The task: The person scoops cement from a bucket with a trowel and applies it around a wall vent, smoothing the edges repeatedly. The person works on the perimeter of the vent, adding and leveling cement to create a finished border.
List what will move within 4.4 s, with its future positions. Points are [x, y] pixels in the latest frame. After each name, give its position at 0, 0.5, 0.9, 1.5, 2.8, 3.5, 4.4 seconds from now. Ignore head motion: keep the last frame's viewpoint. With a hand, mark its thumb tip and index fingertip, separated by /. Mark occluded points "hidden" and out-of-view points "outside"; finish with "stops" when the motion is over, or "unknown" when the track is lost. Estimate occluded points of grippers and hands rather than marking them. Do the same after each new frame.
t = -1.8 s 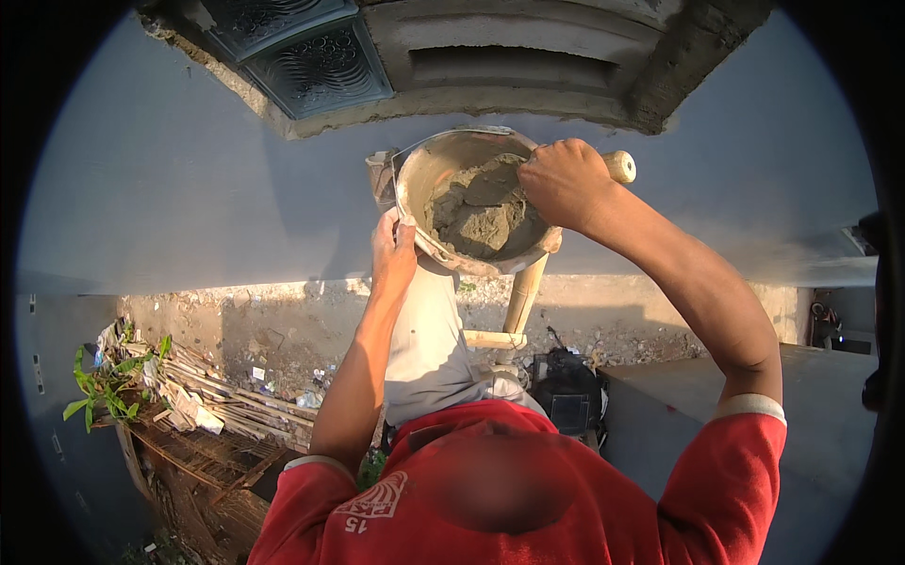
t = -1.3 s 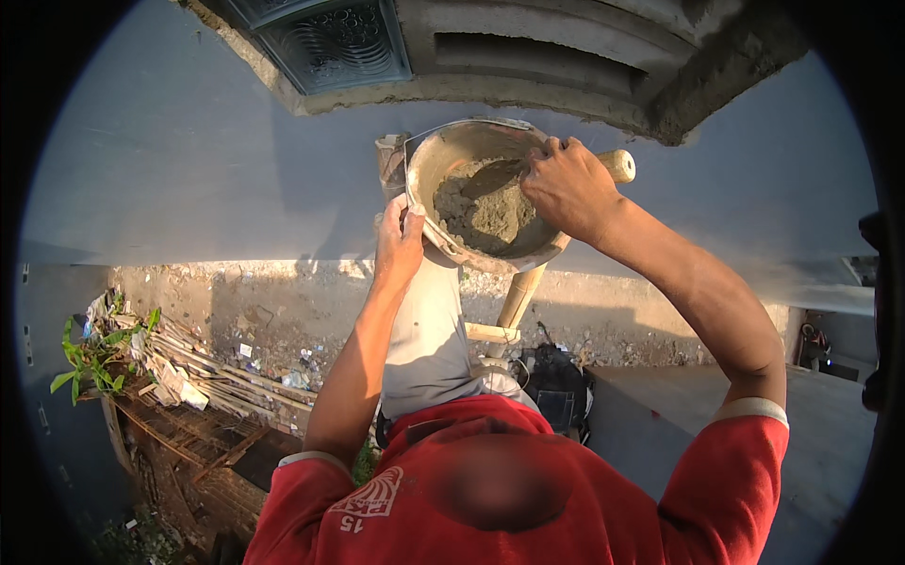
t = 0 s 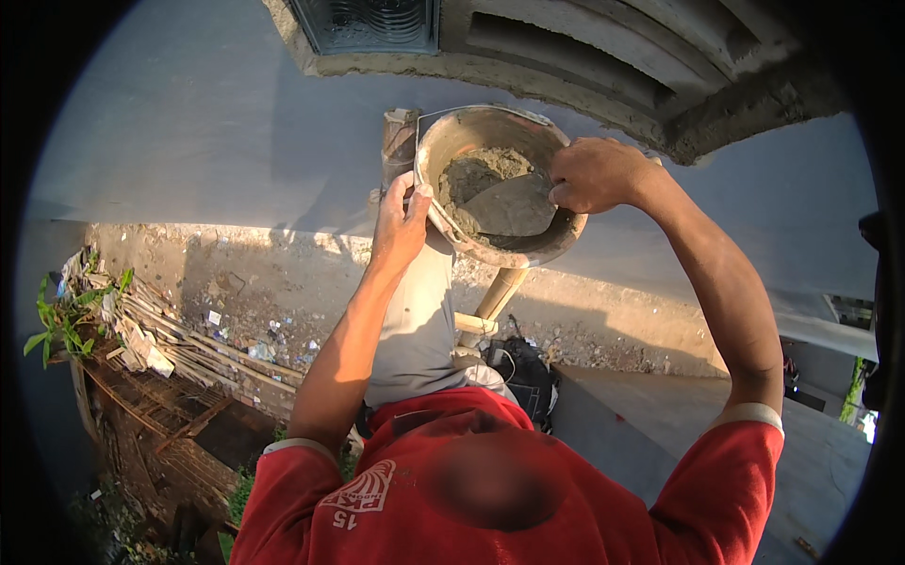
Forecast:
pointed steel trowel with wooden handle: [537, 199] [558, 166] [570, 184] [553, 186] [642, 228] [829, 181] hidden
right hand: [569, 196]/[578, 192] [603, 184]/[602, 171] [613, 179]/[610, 177] [589, 183]/[591, 180] [681, 260]/[690, 249] [858, 240]/[862, 238] unknown

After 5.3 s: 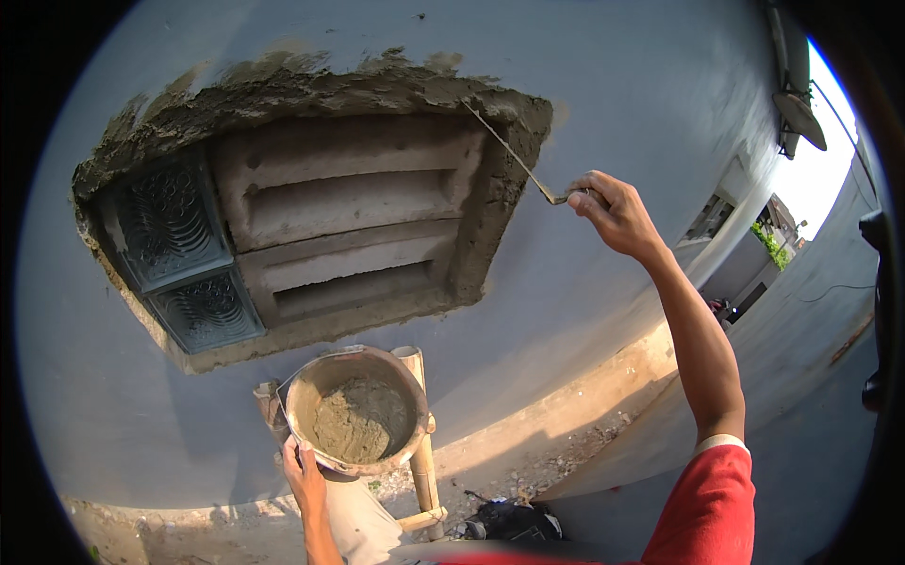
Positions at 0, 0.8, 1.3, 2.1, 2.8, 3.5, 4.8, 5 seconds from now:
pointed steel trowel with wooden handle: [539, 185] [589, 180] [510, 265] [528, 230] [430, 212] [389, 164] [353, 158] [371, 144]
left hand: [303, 442]/[302, 433] [301, 442]/[300, 433] [305, 442]/[305, 432] [306, 442]/[307, 433] [294, 459]/[298, 453] [289, 470]/[294, 469] [290, 474]/[294, 479] [290, 469]/[296, 477]
right hand: [574, 197]/[572, 195] [619, 193]/[619, 187] [556, 263]/[562, 252] [574, 233]/[586, 228] [442, 235]/[413, 257] [395, 185]/[354, 204] [354, 186]/[307, 201] [374, 169]/[329, 181]

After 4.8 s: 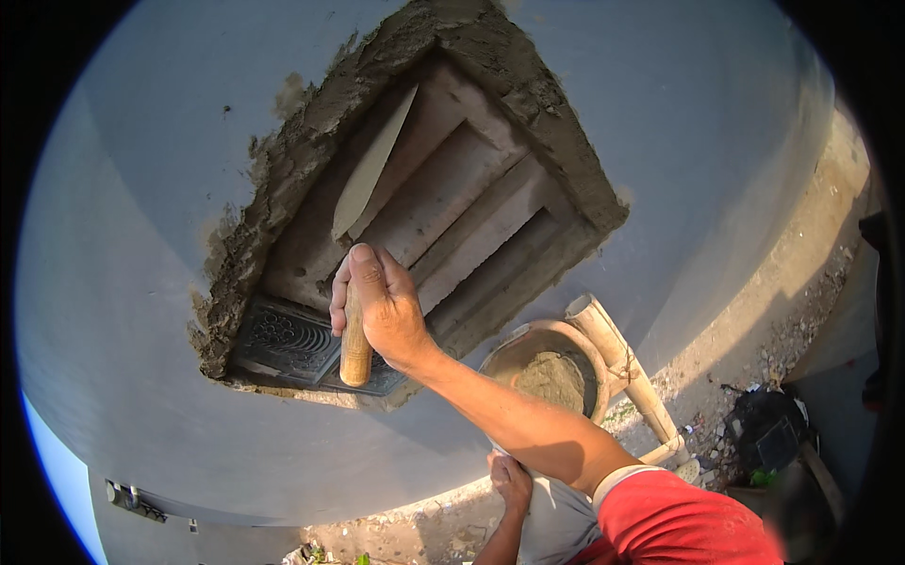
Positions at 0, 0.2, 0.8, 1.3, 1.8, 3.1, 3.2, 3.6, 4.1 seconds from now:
pointed steel trowel with wooden handle: [345, 222] [342, 201] [306, 287] [501, 362] [618, 215] [592, 346] [584, 357] [573, 368] [572, 372]
left hand: [508, 455]/[515, 457] [505, 453]/[515, 456] [514, 456]/[517, 457] [508, 448]/[512, 447] [510, 444]/[515, 441] [515, 432]/[522, 427] [506, 430]/[514, 425] [509, 452]/[509, 452] [512, 458]/[517, 456]
right hand: [362, 247]/[344, 283] [360, 221]/[343, 258] [322, 313]/[319, 343] [527, 387]/[530, 396] [640, 256]/[640, 254] [645, 356]/[640, 335] [633, 360]/[627, 340] [605, 363]/[595, 349] [607, 371]/[603, 355]

